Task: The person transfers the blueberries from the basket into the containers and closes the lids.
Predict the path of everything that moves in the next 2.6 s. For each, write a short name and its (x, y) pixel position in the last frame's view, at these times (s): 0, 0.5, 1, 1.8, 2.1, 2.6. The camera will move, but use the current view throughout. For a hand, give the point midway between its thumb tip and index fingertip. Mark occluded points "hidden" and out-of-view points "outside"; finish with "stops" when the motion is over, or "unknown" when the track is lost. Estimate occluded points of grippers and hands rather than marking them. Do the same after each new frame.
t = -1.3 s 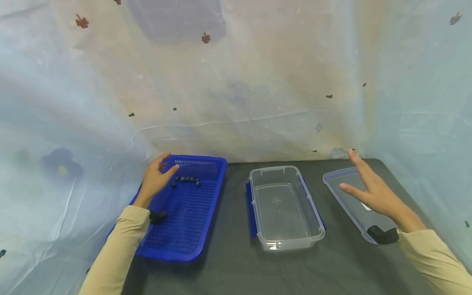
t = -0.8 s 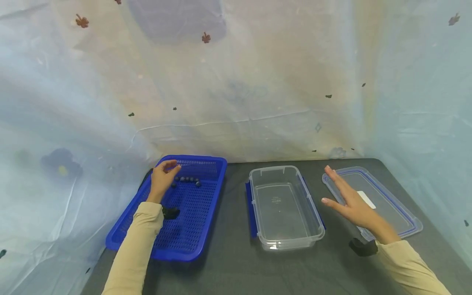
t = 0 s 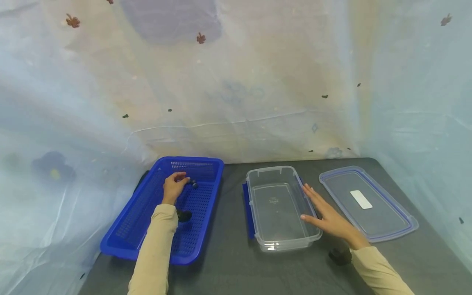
blueberry: (195, 185) (195, 185) (195, 187) (193, 182) (194, 177) (205, 173)
left hand: (182, 176) (189, 185) (191, 188) (187, 182) (188, 176) (200, 175)

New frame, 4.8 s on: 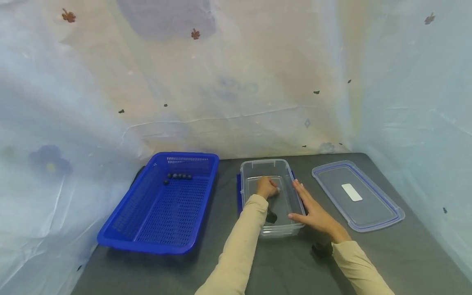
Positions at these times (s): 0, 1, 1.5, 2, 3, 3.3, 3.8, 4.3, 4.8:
blueberry: (190, 176) (190, 176) (190, 176) (190, 176) (190, 176) (191, 179) (192, 177) (191, 163) (200, 154)
left hand: (274, 191) (267, 160) (227, 144) (190, 155) (183, 178) (185, 180) (185, 178) (184, 164) (194, 155)

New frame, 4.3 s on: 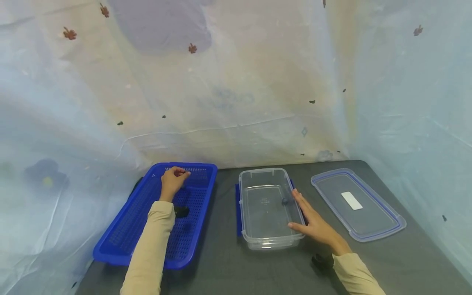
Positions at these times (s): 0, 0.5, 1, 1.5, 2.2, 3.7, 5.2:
blueberry: (189, 172) (198, 164) (219, 163) (252, 165) (272, 175) (273, 196) (273, 196)
left hand: (183, 173) (192, 165) (217, 164) (249, 166) (270, 175) (274, 183) (200, 153)

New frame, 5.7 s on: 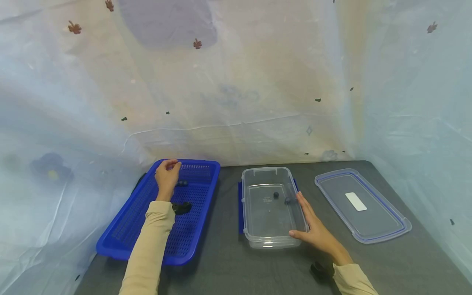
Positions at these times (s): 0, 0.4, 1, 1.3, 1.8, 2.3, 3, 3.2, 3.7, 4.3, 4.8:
blueberry: (166, 189) (166, 189) (166, 189) (166, 189) (168, 189) (171, 190) (175, 180) (178, 176) (185, 164) (217, 156) (252, 161)
left hand: (174, 162) (163, 177) (162, 185) (164, 188) (165, 191) (169, 192) (169, 180) (171, 176) (181, 163) (213, 156) (250, 162)

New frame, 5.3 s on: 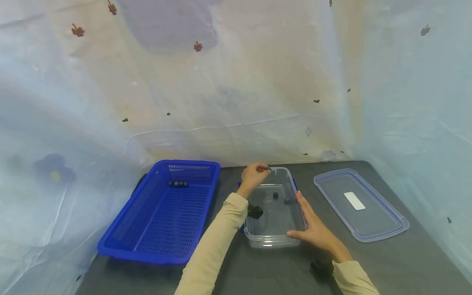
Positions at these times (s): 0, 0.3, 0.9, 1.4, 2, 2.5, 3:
blueberry: (269, 170) (273, 177) (270, 187) (270, 191) (267, 187) (265, 184) (265, 184)
left hand: (267, 170) (269, 178) (267, 189) (267, 194) (268, 176) (264, 163) (241, 153)

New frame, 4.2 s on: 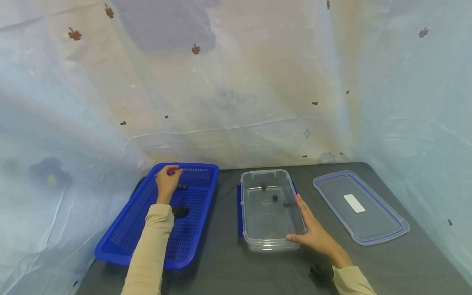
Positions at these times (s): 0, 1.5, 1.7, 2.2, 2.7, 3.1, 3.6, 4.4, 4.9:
blueberry: (184, 187) (184, 187) (186, 189) (184, 189) (182, 179) (188, 176) (201, 167) (248, 160) (265, 169)
left hand: (176, 169) (182, 189) (181, 190) (178, 189) (176, 178) (182, 176) (197, 168) (244, 162) (262, 169)

